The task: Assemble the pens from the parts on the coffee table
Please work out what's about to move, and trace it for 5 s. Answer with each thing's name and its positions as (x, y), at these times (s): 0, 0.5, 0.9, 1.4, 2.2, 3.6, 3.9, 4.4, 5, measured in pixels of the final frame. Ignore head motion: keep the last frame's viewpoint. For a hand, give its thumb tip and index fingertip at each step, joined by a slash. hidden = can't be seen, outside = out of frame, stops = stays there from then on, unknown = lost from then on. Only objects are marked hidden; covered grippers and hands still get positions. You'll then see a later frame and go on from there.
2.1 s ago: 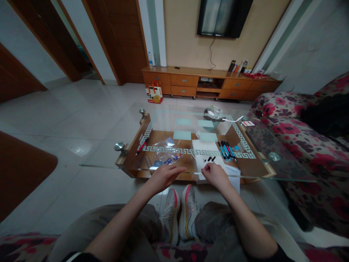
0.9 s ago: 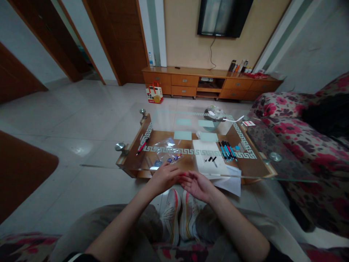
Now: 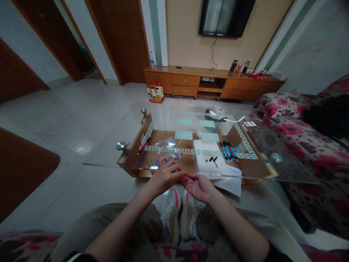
red pen with black grip: (186, 177) (186, 172) (186, 172) (186, 172) (187, 171) (189, 164) stops
left hand: (181, 175)/(186, 174) (181, 173)/(185, 171) (181, 173)/(185, 171) (182, 174)/(185, 171) (181, 174)/(189, 168) (169, 172)/(174, 156) (166, 170)/(174, 155) (170, 174)/(173, 154) (186, 178)/(182, 152)
right hand: (189, 177)/(186, 172) (191, 176)/(190, 167) (196, 166)/(196, 164) (200, 168)/(200, 161) (190, 170)/(188, 170) (195, 171)/(192, 166) (193, 178)/(195, 177) (207, 201)/(209, 200) (206, 203)/(206, 201)

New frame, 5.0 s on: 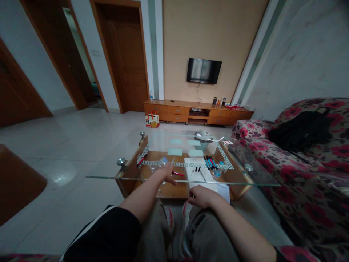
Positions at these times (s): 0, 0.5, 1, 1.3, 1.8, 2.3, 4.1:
red pen with black grip: (178, 174) (179, 172) (177, 163) (177, 162) (175, 156) (176, 157) (180, 157)
left hand: (176, 185)/(173, 165) (180, 175)/(181, 174) (179, 163)/(179, 162) (179, 162)/(179, 157) (179, 156)/(178, 153) (178, 156)/(178, 153) (181, 161)/(182, 159)
right hand: (190, 200)/(191, 200) (181, 189)/(183, 190) (188, 170)/(188, 170) (186, 165)/(187, 163) (184, 163)/(184, 164) (185, 163)/(183, 164) (183, 159)/(179, 153)

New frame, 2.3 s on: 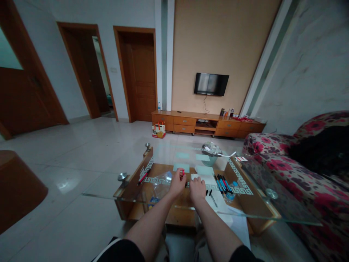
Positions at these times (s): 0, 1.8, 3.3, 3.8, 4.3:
red pen with black grip: (183, 175) (188, 176) (187, 180) (190, 181) (192, 184)
left hand: (186, 175)/(185, 171) (188, 181)/(190, 179) (189, 182)/(191, 179) (191, 184)/(194, 177) (191, 187)/(196, 184)
right hand: (193, 184)/(191, 184) (192, 179)/(187, 172) (198, 200)/(197, 197) (197, 192)/(197, 193) (195, 189)/(197, 189)

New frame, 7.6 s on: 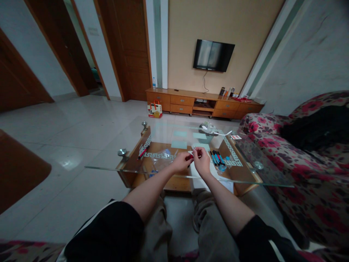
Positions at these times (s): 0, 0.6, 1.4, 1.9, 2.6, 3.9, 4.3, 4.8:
thin white pen refill: (193, 149) (192, 149) (189, 150) (184, 145) (185, 145) stops
left hand: (194, 160)/(192, 162) (192, 158)/(190, 162) (191, 158)/(192, 149) (187, 151)/(187, 148) (187, 152)/(188, 148) (188, 153)/(188, 148) (189, 154)/(188, 149) (190, 154)/(189, 145)
right hand: (195, 150)/(196, 150) (193, 151)/(192, 153) (192, 154)/(189, 155) (188, 167)/(186, 158) (187, 165)/(187, 159) (214, 157)/(212, 151) (211, 157)/(209, 153) (202, 160)/(201, 155)

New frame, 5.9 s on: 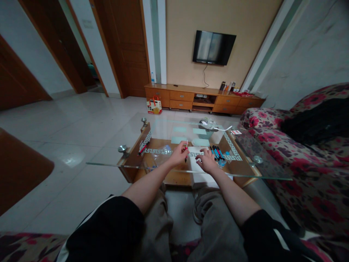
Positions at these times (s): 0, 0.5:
right hand: (198, 161)/(197, 159) (199, 151)/(199, 148)

